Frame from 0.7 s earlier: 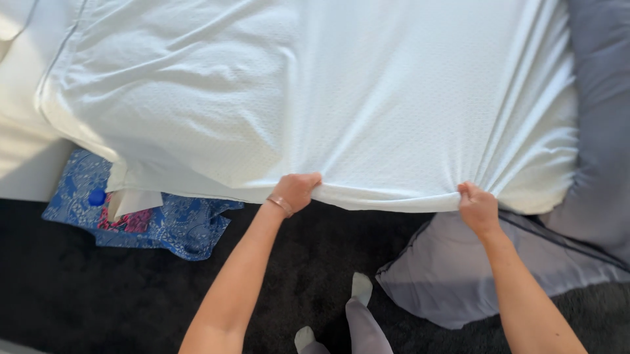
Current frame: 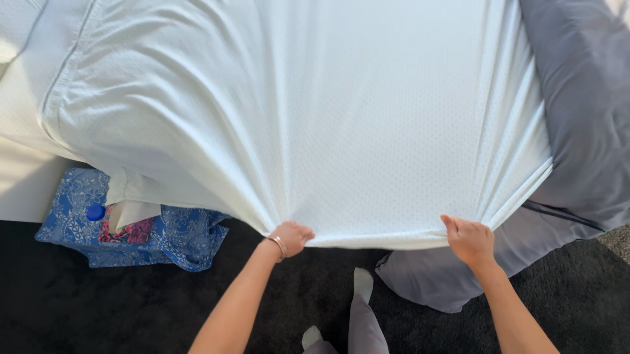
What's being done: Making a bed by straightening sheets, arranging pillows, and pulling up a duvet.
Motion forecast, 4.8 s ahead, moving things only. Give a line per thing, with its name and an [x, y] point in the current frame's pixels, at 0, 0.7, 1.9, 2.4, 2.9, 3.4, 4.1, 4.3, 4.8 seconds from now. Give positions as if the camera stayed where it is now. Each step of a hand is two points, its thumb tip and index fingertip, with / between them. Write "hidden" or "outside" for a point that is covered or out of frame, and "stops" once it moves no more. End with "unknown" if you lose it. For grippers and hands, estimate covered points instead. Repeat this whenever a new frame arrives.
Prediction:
white top sheet: [335, 118] [302, 92] [302, 92] [302, 92] [133, 24] [44, 57] [22, 125] stops
box covered in blue floral cloth: [128, 221] [128, 221] [128, 221] [128, 221] [128, 221] [128, 221] [122, 208] [127, 207] [127, 216]
pink floral tissue box: [126, 225] [126, 225] [126, 225] [126, 225] [126, 225] [126, 225] [126, 225] [122, 207] [70, 260]
small jar with blue lid: [96, 212] [96, 212] [96, 212] [96, 212] [96, 212] [96, 212] [96, 212] [81, 205] outside
left hand: [309, 235]/[310, 236] [285, 202]/[281, 191] [81, 157]/[70, 132] [59, 122]/[27, 111] [28, 113]/[34, 115] outside [29, 211]/[28, 215] [32, 206]/[27, 215] [43, 217]/[39, 222]
right hand: [443, 216]/[447, 226] [378, 202]/[382, 192] [182, 137]/[175, 117] [123, 107]/[117, 94] [52, 114]/[57, 103] outside/[19, 133] [132, 201]/[153, 207] [146, 203]/[165, 213] [150, 216]/[165, 225]

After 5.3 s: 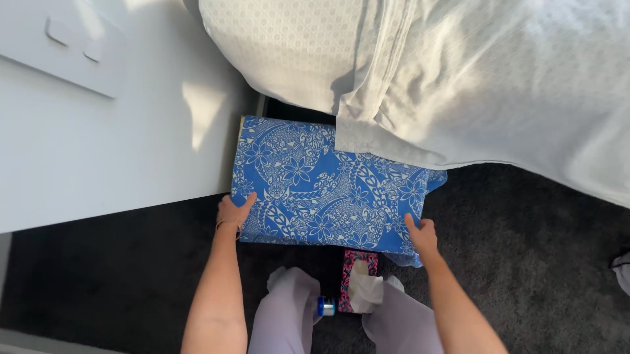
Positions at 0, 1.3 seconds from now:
white top sheet: [497, 88] outside
box covered in blue floral cloth: [330, 189] [354, 225]
left hand: [256, 198]/[229, 199] [378, 10]/outside
right hand: [410, 215]/[422, 222] outside

